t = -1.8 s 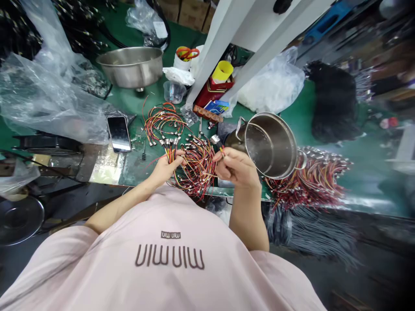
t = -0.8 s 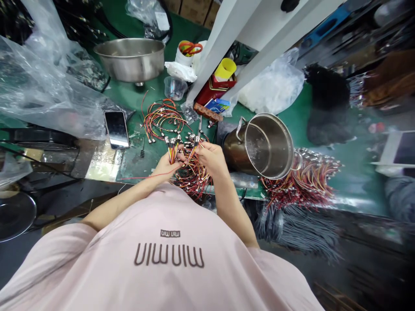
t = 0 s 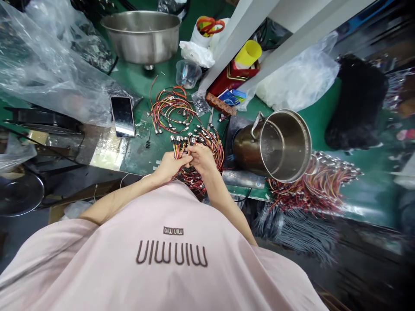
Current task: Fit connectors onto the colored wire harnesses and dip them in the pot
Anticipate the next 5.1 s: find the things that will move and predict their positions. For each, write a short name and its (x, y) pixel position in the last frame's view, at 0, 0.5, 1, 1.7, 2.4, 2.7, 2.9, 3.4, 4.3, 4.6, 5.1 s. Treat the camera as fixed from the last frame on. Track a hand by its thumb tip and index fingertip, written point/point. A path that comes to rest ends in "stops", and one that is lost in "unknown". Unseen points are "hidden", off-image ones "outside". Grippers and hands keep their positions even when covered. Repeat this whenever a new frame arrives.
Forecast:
bunch of red, yellow and black wire harnesses: (178, 151) (173, 151) (172, 150) (164, 150) (169, 157) (169, 157) (169, 156) (167, 159) (166, 156) (167, 155) (169, 159)
left hand: (193, 158)/(188, 165) (185, 149)/(182, 157) (180, 158)/(174, 160) (168, 140)/(172, 149) (168, 155)/(169, 165) (169, 156)/(172, 166) (172, 155)/(173, 167) (176, 162)/(178, 173) (169, 153)/(169, 168) (173, 156)/(175, 170) (174, 162)/(180, 172)
right hand: (186, 146)/(191, 151) (189, 145)/(189, 154) (182, 151)/(177, 145) (178, 166)/(171, 163) (180, 139)/(171, 135) (177, 152)/(170, 143) (179, 151)/(169, 146) (179, 155)/(168, 147) (181, 153)/(168, 146) (182, 155)/(171, 142) (178, 140)/(165, 137)

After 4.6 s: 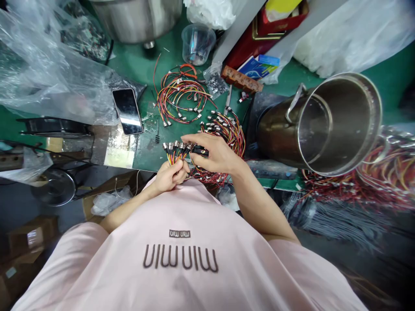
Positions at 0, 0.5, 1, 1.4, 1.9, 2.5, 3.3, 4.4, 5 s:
bunch of red, yellow and black wire harnesses: (175, 156) (179, 160) (180, 159) (182, 161) (179, 153) (199, 157) (163, 161) (168, 153) (145, 161)
left hand: (183, 158)/(186, 173) (185, 164)/(193, 174) (189, 163)/(195, 173) (194, 163)/(197, 173) (193, 155)/(196, 161) (207, 154)/(214, 163) (173, 150)/(182, 160) (189, 151)/(193, 149) (157, 154)/(163, 155)
right hand: (193, 155)/(179, 141) (187, 140)/(171, 136) (179, 157)/(169, 148) (180, 155)/(172, 154) (179, 137)/(173, 140) (198, 139)/(197, 141) (207, 137)/(209, 137) (189, 171)/(184, 166) (188, 153)/(193, 156)

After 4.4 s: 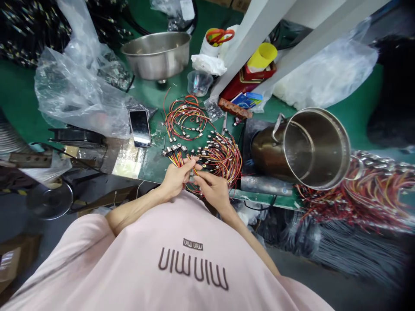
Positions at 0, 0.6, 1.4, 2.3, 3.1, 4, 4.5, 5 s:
bunch of red, yellow and black wire harnesses: (178, 161) (156, 168) (154, 171) (170, 163) (170, 162) (169, 164) stops
colored wire harness with connectors: hidden (193, 162) (184, 167) (184, 164) (182, 161) hidden hidden hidden
colored wire harness with connectors: hidden hidden hidden hidden hidden (229, 147) (228, 132) (219, 142)
left hand: (196, 159)/(198, 159) (168, 161)/(172, 164) (164, 162)/(168, 164) (186, 162)/(181, 167) (183, 159)/(185, 158) (178, 155)/(181, 166) (178, 157)/(177, 173) (177, 158)/(182, 168)
right hand: (195, 178)/(189, 174) (192, 166)/(195, 169) (184, 172)/(184, 173) (181, 172)/(188, 174) (178, 166)/(179, 166) (228, 148)/(232, 150) (229, 132)/(228, 135) unknown

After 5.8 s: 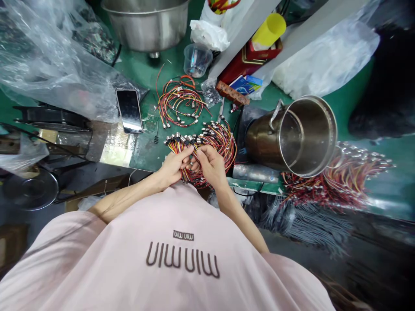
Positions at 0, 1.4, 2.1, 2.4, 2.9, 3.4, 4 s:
bunch of red, yellow and black wire harnesses: (178, 149) (176, 146) (169, 148) (178, 149) (179, 147) (180, 149) (177, 146)
colored wire harness with connectors: hidden hidden (235, 130) (236, 129) (200, 152) (198, 151) hidden
left hand: (197, 144)/(186, 160) (186, 136)/(187, 149) (173, 136)/(176, 152) (191, 145)/(194, 147) (194, 140)/(195, 145) (199, 148)/(196, 151) (191, 139)/(191, 147)
right hand: (197, 151)/(196, 155) (206, 147)/(199, 145) (233, 132)/(233, 133) (236, 128)/(232, 132) (200, 161)/(196, 157) (207, 149)/(200, 146) (197, 160)/(192, 154)

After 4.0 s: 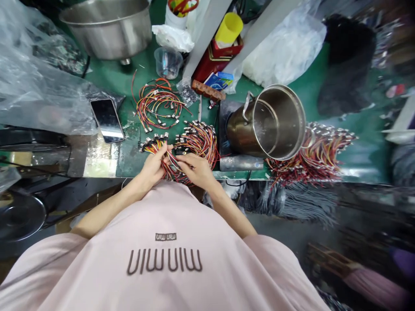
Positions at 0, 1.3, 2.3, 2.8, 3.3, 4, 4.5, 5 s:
bunch of red, yellow and black wire harnesses: (158, 150) (165, 153) (158, 153) (166, 153) (159, 151) (160, 148) (161, 146) (160, 151)
colored wire harness with connectors: hidden hidden (208, 131) (184, 143) (174, 144) hidden hidden hidden
left hand: (170, 141)/(172, 148) (178, 148)/(181, 155) (168, 147)/(169, 157) (178, 146)/(179, 156) (171, 144)/(171, 157) (169, 140)/(173, 143) (168, 138)/(176, 144) (168, 143)/(171, 149)
right hand: (180, 161)/(174, 156) (181, 156)/(178, 159) (208, 131)/(209, 137) (184, 146)/(184, 151) (177, 149)/(174, 148) (173, 153)/(167, 144) (173, 155)/(167, 148) (204, 136)/(206, 137)

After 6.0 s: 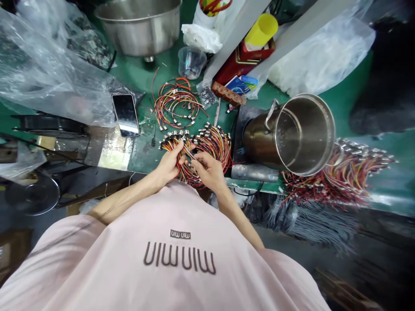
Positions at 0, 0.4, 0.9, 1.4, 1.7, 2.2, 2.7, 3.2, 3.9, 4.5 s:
bunch of red, yellow and black wire harnesses: (174, 147) (176, 146) (175, 148) (174, 149) (174, 150) (177, 152) (178, 152) (182, 154) stops
left hand: (184, 139)/(193, 147) (188, 142)/(193, 150) (189, 147)/(189, 144) (189, 147)/(186, 150) (189, 149)/(190, 149) (191, 152)/(188, 158) (193, 153)/(194, 151) (194, 161)/(191, 164) (194, 160)/(195, 169) (194, 158)/(195, 165)
right hand: (193, 161)/(193, 162) (193, 160)/(191, 165) (203, 153)/(198, 149) (186, 155)/(186, 143) (197, 147)/(194, 145) (184, 162)/(184, 152) (202, 149)/(199, 146) (191, 152)/(191, 149) (195, 152)/(192, 153) (195, 152)/(191, 147)

